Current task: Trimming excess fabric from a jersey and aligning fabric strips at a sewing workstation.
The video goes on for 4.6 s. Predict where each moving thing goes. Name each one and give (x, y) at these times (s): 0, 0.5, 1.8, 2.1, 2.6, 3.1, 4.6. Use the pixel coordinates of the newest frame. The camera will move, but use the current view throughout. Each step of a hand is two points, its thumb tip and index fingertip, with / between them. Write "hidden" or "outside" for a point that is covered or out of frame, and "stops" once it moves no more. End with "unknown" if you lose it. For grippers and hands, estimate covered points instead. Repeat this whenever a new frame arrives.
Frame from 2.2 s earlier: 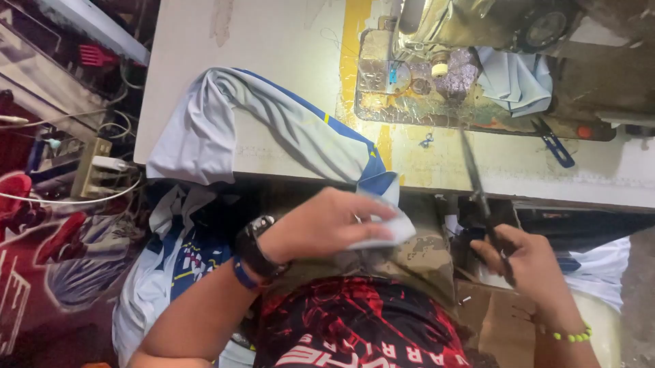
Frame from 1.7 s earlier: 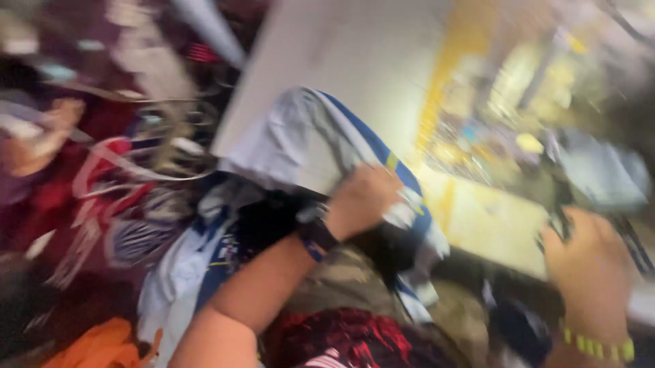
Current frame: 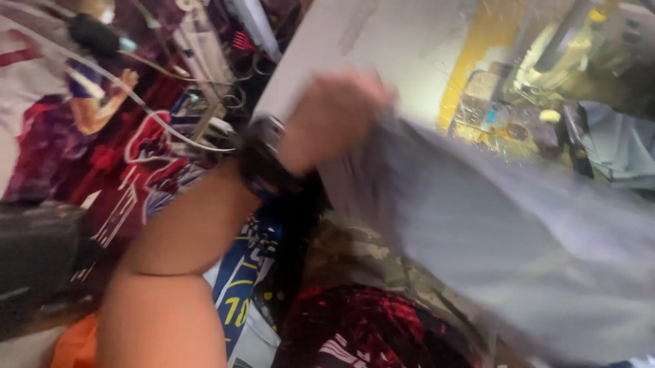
blue jersey with yellow stripes: (501, 235) (361, 104) (376, 112) (370, 106) stops
long blue fabric strip: hidden hidden hidden hidden (568, 167) (540, 159) (526, 222)
left hand: (364, 105)/(375, 107) (418, 141)/(427, 121) (452, 137)/(430, 100) (455, 180)/(456, 141) (503, 207)/(507, 188) (489, 170)/(492, 170) (316, 138)/(323, 135)
right hand: (589, 256)/(572, 226) (458, 324)/(433, 289) (498, 279)/(494, 285) (573, 221)/(571, 220) (565, 168)/(568, 175) (494, 183)/(512, 172) outside

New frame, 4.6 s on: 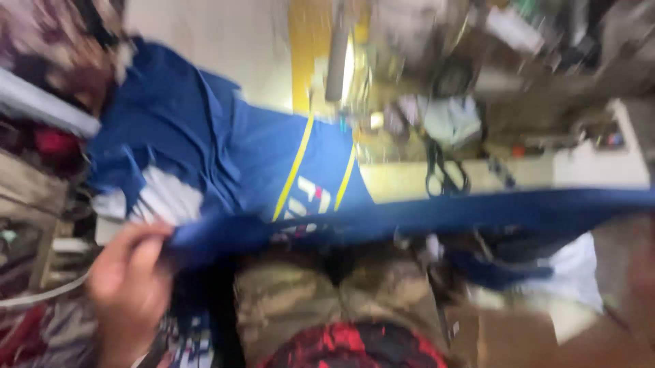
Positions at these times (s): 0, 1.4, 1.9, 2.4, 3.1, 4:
long blue fabric strip: (399, 220) (440, 322) (461, 322) (369, 299) (348, 252) (341, 261)
left hand: (162, 240)/(169, 233) (429, 315)/(440, 314) (441, 305)/(444, 302) unknown
right hand: (646, 206)/(638, 225) (452, 328)/(441, 308) (466, 350)/(436, 270) (384, 343)/(344, 260) (346, 252)/(345, 252) (370, 316)/(375, 270)

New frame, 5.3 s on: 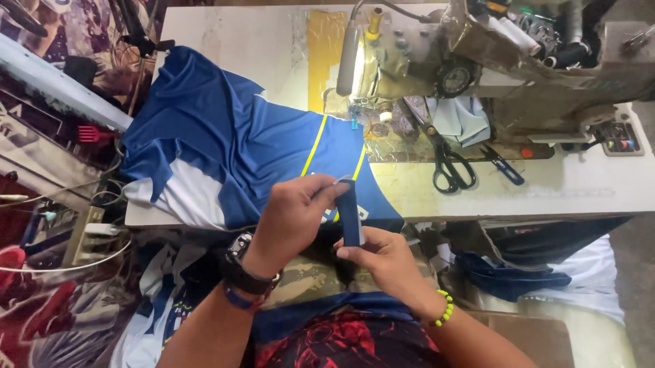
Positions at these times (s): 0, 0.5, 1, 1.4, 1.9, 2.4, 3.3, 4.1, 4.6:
long blue fabric strip: (350, 220) (342, 219) (348, 218) (340, 209) (337, 205) (338, 192) (353, 186) (355, 180) (358, 186)
left hand: (342, 186)/(345, 188) (337, 188)/(337, 187) (337, 183)/(338, 183) (330, 169)/(335, 168) (329, 161)/(331, 158) (340, 151)/(333, 155) (351, 153)/(352, 150) (358, 152)/(357, 152) (356, 158)/(355, 154)
right hand: (336, 247)/(340, 243) (337, 246)/(333, 247) (342, 242)/(339, 246) (347, 243)/(344, 242) (344, 240)/(342, 238) (342, 233)/(347, 235) (359, 217)/(346, 211) (354, 204)/(350, 198) (348, 187)/(358, 162)

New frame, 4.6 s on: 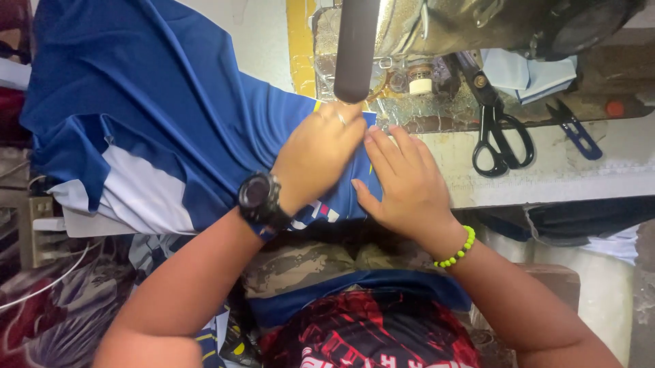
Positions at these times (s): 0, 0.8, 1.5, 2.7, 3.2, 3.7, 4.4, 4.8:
blue jersey with yellow stripes: (200, 123) (199, 121) (196, 130) (197, 131) (217, 135) (211, 141) (230, 140) (203, 150)
long blue fabric strip: (366, 174) (367, 179) (370, 166) (372, 165) (369, 170) (359, 175) (342, 253) (389, 219)
left hand: (363, 131)/(361, 122) (363, 113)/(364, 85) (364, 113)/(359, 94) (366, 111)/(355, 93) (349, 166)/(326, 160) (339, 179)/(316, 167) (345, 238)/(359, 242) (352, 290)/(353, 293)
right hand: (354, 179)/(367, 141) (360, 137)/(367, 97) (600, 113)/(644, 90) (556, 139)/(619, 111) (378, 213)/(391, 204) (407, 239)/(410, 237) (449, 235)/(451, 232) (391, 263)/(384, 266)

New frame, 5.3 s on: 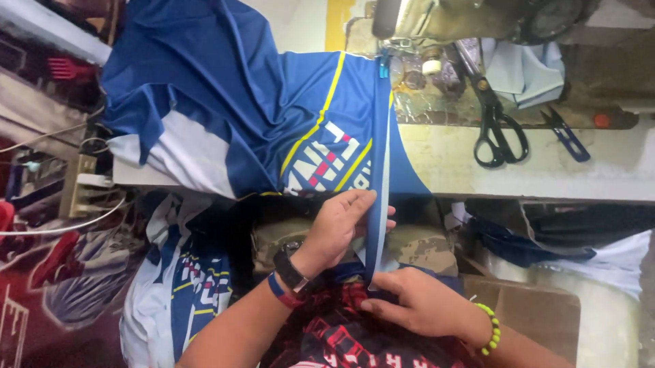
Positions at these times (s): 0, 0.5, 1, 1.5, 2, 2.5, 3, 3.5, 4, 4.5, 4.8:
blue jersey with yellow stripes: (246, 112) (246, 112) (246, 112) (246, 112) (251, 99) (254, 101) (239, 103) (244, 94) (243, 96) (243, 87) (248, 70)
long blue fabric strip: (378, 199) (346, 186) (381, 187) (401, 172) (386, 153) (445, 111) (386, 156) (382, 143) stops
left hand: (372, 195)/(383, 200) (346, 181)/(341, 187) (386, 208)/(389, 214) (414, 209)/(417, 218) (377, 209)/(386, 168) (382, 212)/(393, 174) (384, 210)/(387, 180) (384, 130)/(379, 102) (386, 134)/(378, 104) (374, 133)/(381, 111) (371, 106)/(375, 86)
right hand: (362, 305)/(385, 303) (471, 120)/(482, 115) (461, 117)/(468, 97) (400, 155)/(391, 138) (400, 158)/(384, 145) (450, 106)/(435, 93) (396, 157)/(375, 151) (395, 163)/(377, 157) (393, 169)/(380, 163) (385, 176)/(380, 162) (386, 137)/(379, 130)

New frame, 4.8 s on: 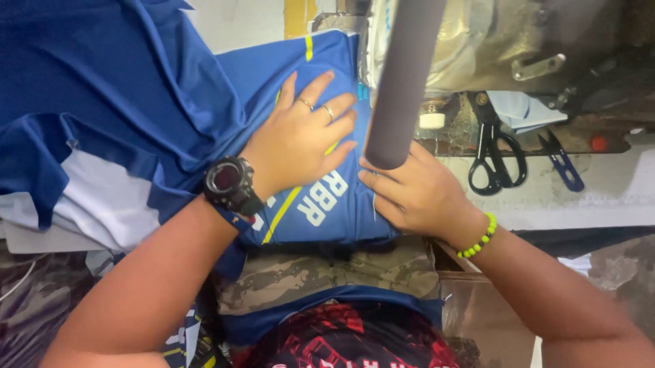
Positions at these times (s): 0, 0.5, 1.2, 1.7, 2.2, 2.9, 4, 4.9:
blue jersey with yellow stripes: (179, 112) (196, 81) (167, 139) (206, 154) (206, 154) (194, 140) (184, 119) (185, 90)
long blue fabric strip: (365, 194) (364, 195) (363, 197) (360, 265) (366, 273) (369, 217) (375, 210) (366, 207)
left hand: (350, 141)/(355, 115) (347, 101)/(356, 77) (339, 238)/(339, 212) (332, 286)/(336, 274) (362, 244)/(372, 255) (390, 252)/(385, 250) (366, 151)/(357, 126) (347, 122)/(356, 105)
right hand: (371, 187)/(362, 177) (375, 151)/(367, 141) (367, 226)/(369, 219) (353, 304)/(359, 300) outside (380, 207)/(365, 191) (392, 216)/(369, 201) (381, 172)/(365, 168)

